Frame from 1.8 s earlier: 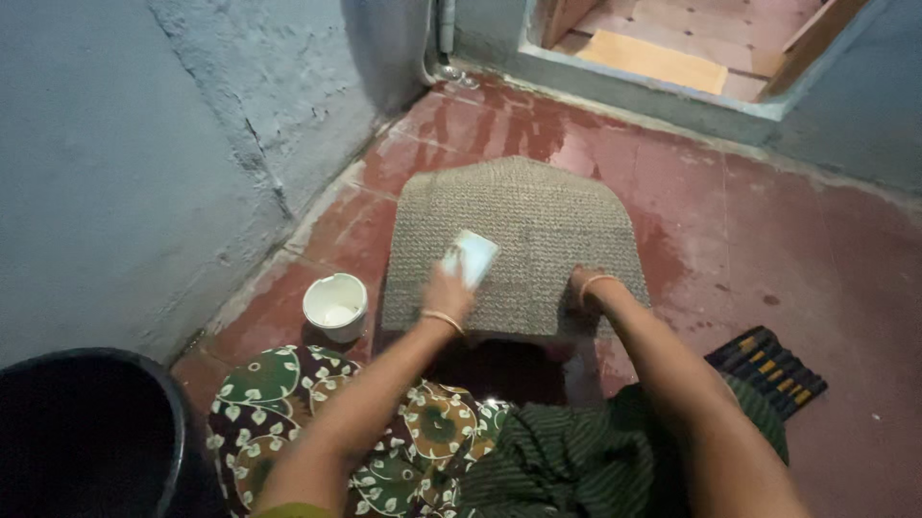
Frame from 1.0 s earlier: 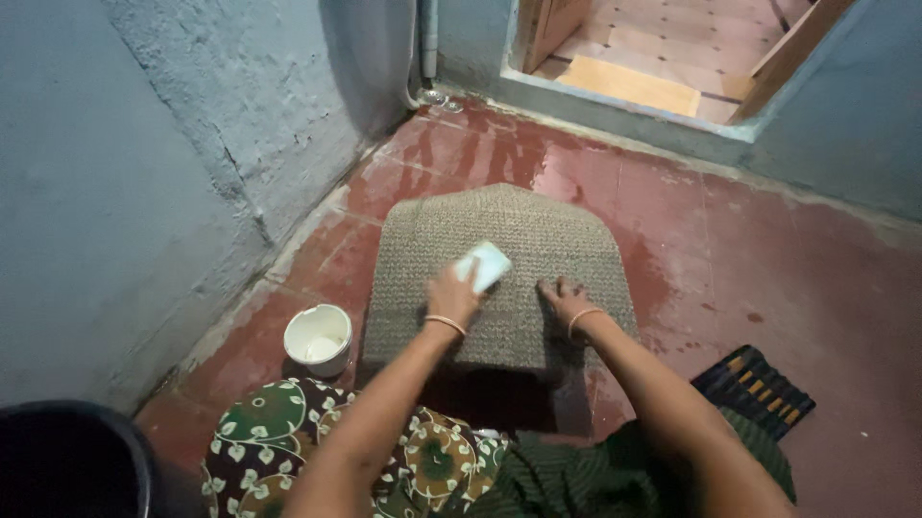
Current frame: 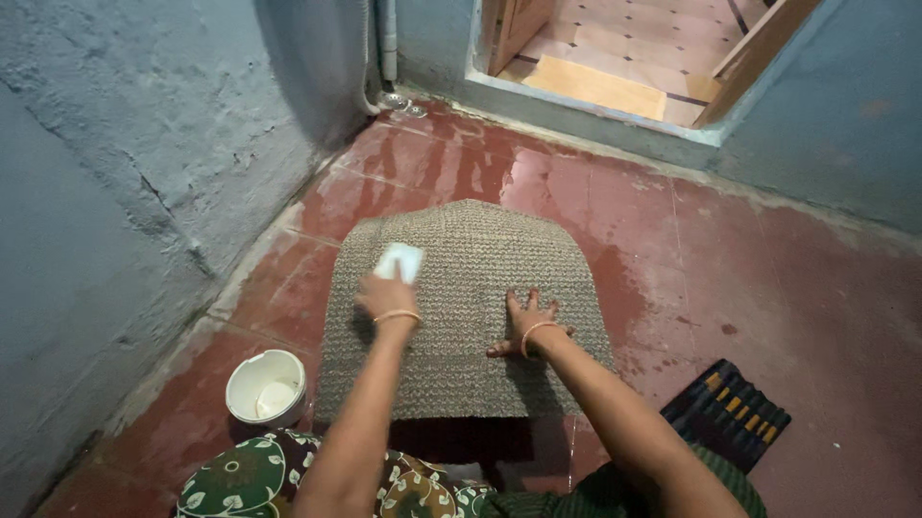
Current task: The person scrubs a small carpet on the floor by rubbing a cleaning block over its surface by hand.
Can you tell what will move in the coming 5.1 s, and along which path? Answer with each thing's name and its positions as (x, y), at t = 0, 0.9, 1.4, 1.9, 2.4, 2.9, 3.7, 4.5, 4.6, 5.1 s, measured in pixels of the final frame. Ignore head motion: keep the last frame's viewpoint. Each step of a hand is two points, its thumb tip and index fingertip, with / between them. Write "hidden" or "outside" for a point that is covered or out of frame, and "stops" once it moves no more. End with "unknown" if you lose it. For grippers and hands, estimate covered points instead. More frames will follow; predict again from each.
white rectangular scrub brush: (398, 266) (363, 263) (408, 266) (486, 288) (410, 262) (379, 270) (361, 258) (329, 273) (394, 277) (290, 298)
left hand: (411, 279)/(394, 256) (386, 278)/(360, 264) (426, 285)/(404, 262) (495, 312)/(486, 281) (419, 268)/(392, 265) (376, 284)/(373, 262) (374, 282)/(350, 252) (342, 291)/(302, 266) (392, 302)/(370, 273) (318, 326)/(274, 286)

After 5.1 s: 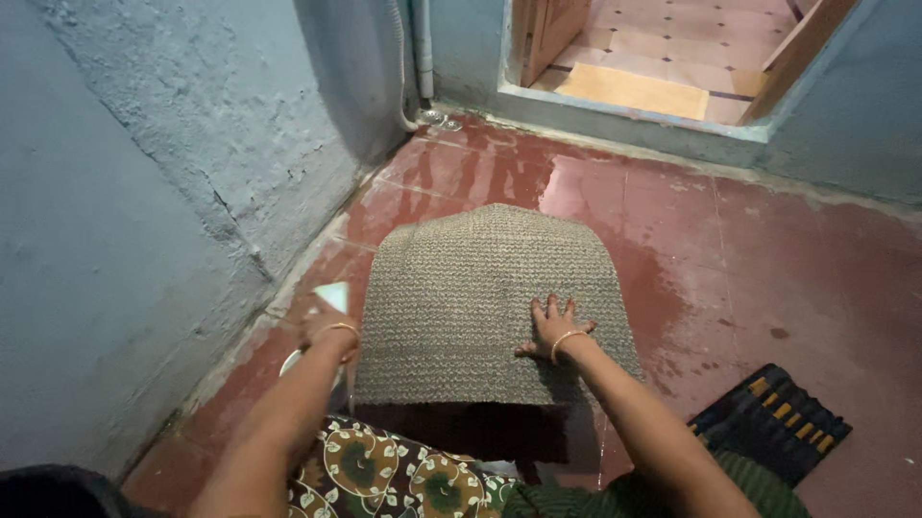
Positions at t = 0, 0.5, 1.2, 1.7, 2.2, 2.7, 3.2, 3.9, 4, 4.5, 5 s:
white rectangular scrub brush: (331, 301) (481, 307) (496, 277) (494, 256) (398, 240) (451, 235) (512, 280) (479, 298) (477, 295) (442, 281) (377, 287)
left hand: (357, 326)/(317, 290) (472, 330)/(473, 299) (488, 303)/(493, 277) (493, 272)/(480, 255) (407, 249)/(395, 243) (457, 240)/(449, 249) (500, 302)/(510, 275) (474, 327)/(475, 297) (474, 327)/(474, 294) (439, 305)/(429, 284) (383, 308)/(369, 281)

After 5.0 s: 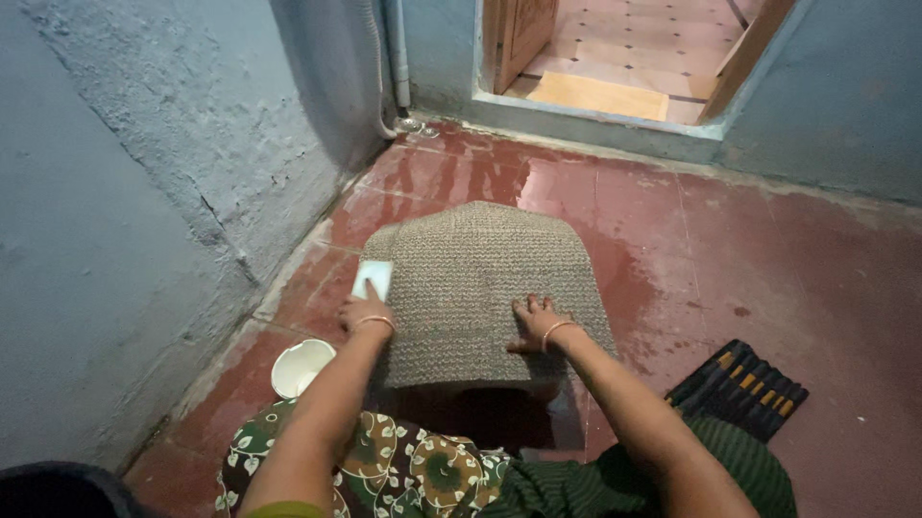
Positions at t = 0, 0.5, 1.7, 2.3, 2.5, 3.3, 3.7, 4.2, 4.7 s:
white rectangular scrub brush: (372, 283) (463, 283) (474, 256) (369, 244) (473, 245) (487, 250) (361, 263) (463, 300) (453, 303)
left hand: (378, 303)/(364, 278) (453, 310)/(459, 283) (476, 280)/(472, 255) (377, 244)/(347, 242) (476, 266)/(472, 247) (485, 263)/(478, 251) (367, 267)/(350, 258) (456, 320)/(455, 309) (447, 330)/(451, 301)
right hand: (508, 352)/(514, 302) (512, 357)/(517, 300) (515, 362)/(522, 295) (513, 359)/(530, 293) stops

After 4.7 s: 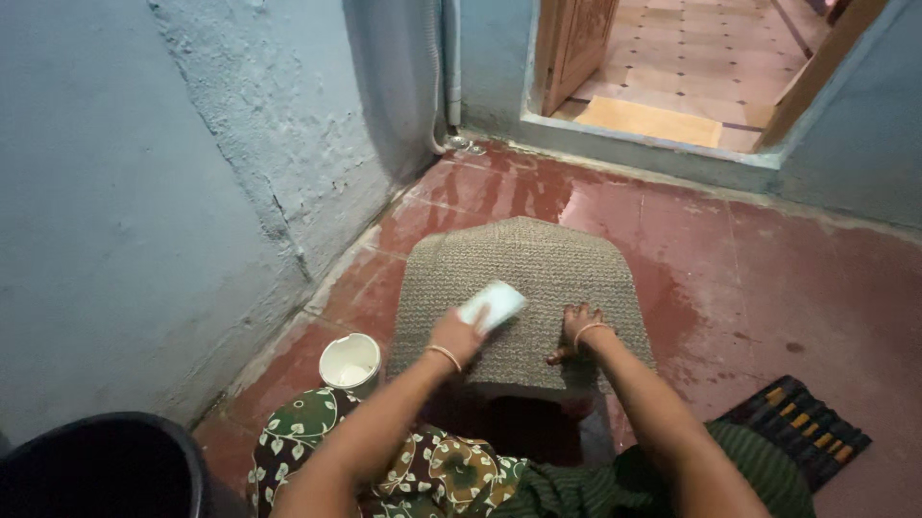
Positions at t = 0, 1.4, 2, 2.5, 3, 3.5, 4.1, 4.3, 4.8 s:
white rectangular scrub brush: (490, 308) (479, 267) (548, 278) (505, 262) (586, 246) (641, 266) (632, 273) (552, 291) (650, 286)
left hand: (483, 334)/(488, 306) (488, 292)/(469, 266) (528, 307)/(521, 284) (504, 353)/(501, 301) (499, 359)/(499, 296) (506, 352)/(491, 293) (509, 350)/(482, 289) stops
right hand: (548, 365)/(569, 303) (548, 360)/(573, 321) (529, 294)/(560, 280) (512, 293)/(502, 260) (581, 264)/(586, 242) (628, 280)/(632, 257) (628, 292)/(624, 266) (569, 318)/(558, 290) (640, 302)/(645, 276)

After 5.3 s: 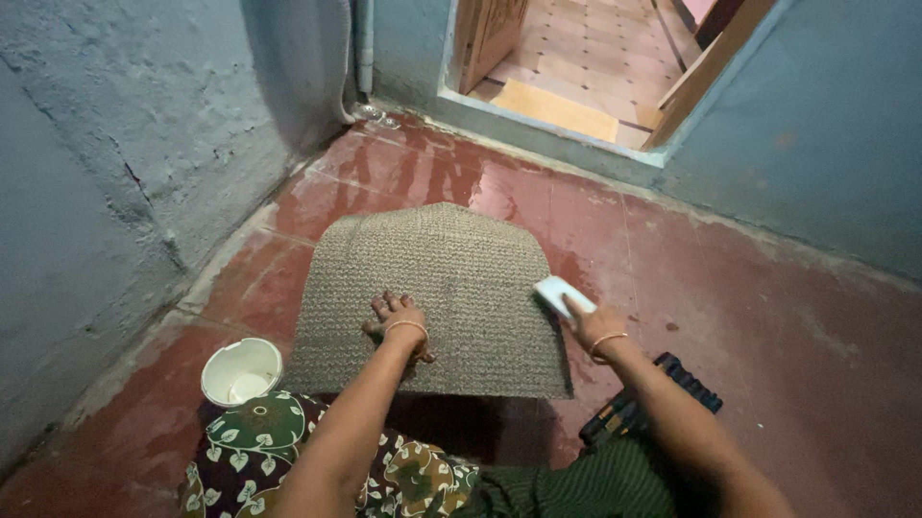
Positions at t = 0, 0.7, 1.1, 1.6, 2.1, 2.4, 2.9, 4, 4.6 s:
white rectangular scrub brush: (565, 301) (579, 320) (519, 335) (492, 313) (539, 267) (496, 275) (455, 242) (522, 222) (399, 210)
left hand: (434, 360)/(400, 294) (431, 361)/(448, 299) (438, 343)/(445, 317) (434, 367)/(449, 310) (447, 319)/(435, 305) (458, 307)/(444, 262) (459, 312)/(446, 284) (464, 336)/(443, 270) (461, 340)/(448, 283)
right hand: (566, 320)/(563, 295) (590, 350)/(580, 306) (544, 357)/(517, 333) (514, 337)/(496, 308) (545, 290)/(542, 267) (511, 301)/(499, 278) (463, 265)/(455, 244) (509, 227)/(514, 216) (403, 218)/(396, 203)

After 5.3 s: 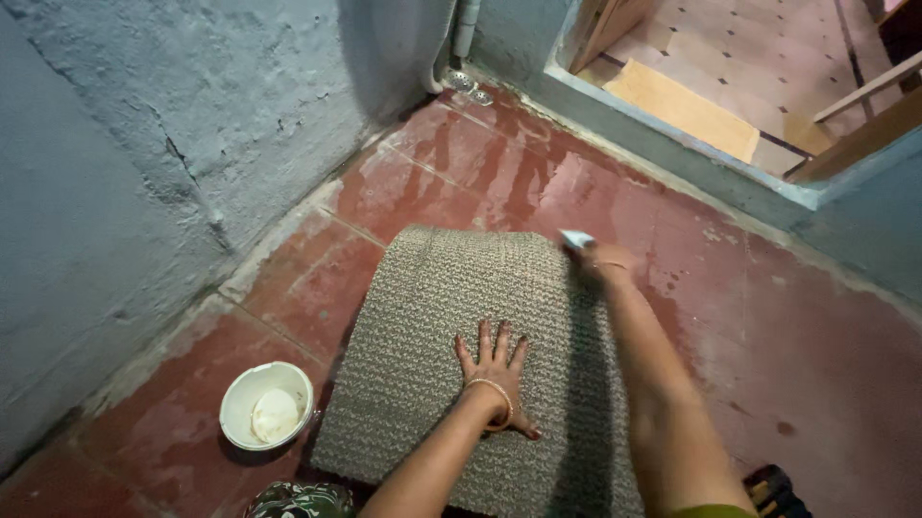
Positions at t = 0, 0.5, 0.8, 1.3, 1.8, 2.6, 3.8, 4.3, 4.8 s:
white rectangular scrub brush: (579, 242) (592, 259) (665, 280) (680, 336) (630, 371) (683, 394) (697, 419) (662, 433) (614, 452)
left hand: (535, 439)/(520, 339) (534, 437)/(520, 333) (533, 435)/(518, 333) (539, 435)/(517, 330) (540, 419)/(517, 333) (539, 385)/(526, 335) (527, 380)/(528, 360) (529, 407)/(529, 364) (524, 417)/(530, 378)
right hand: (571, 249)/(585, 249) (600, 273)/(603, 260) (659, 280)/(662, 273) (665, 352)/(674, 328) (637, 409)/(636, 370) (664, 415)/(680, 382) (671, 424)/(698, 400) (641, 449)/(669, 418) (591, 481)/(617, 451)

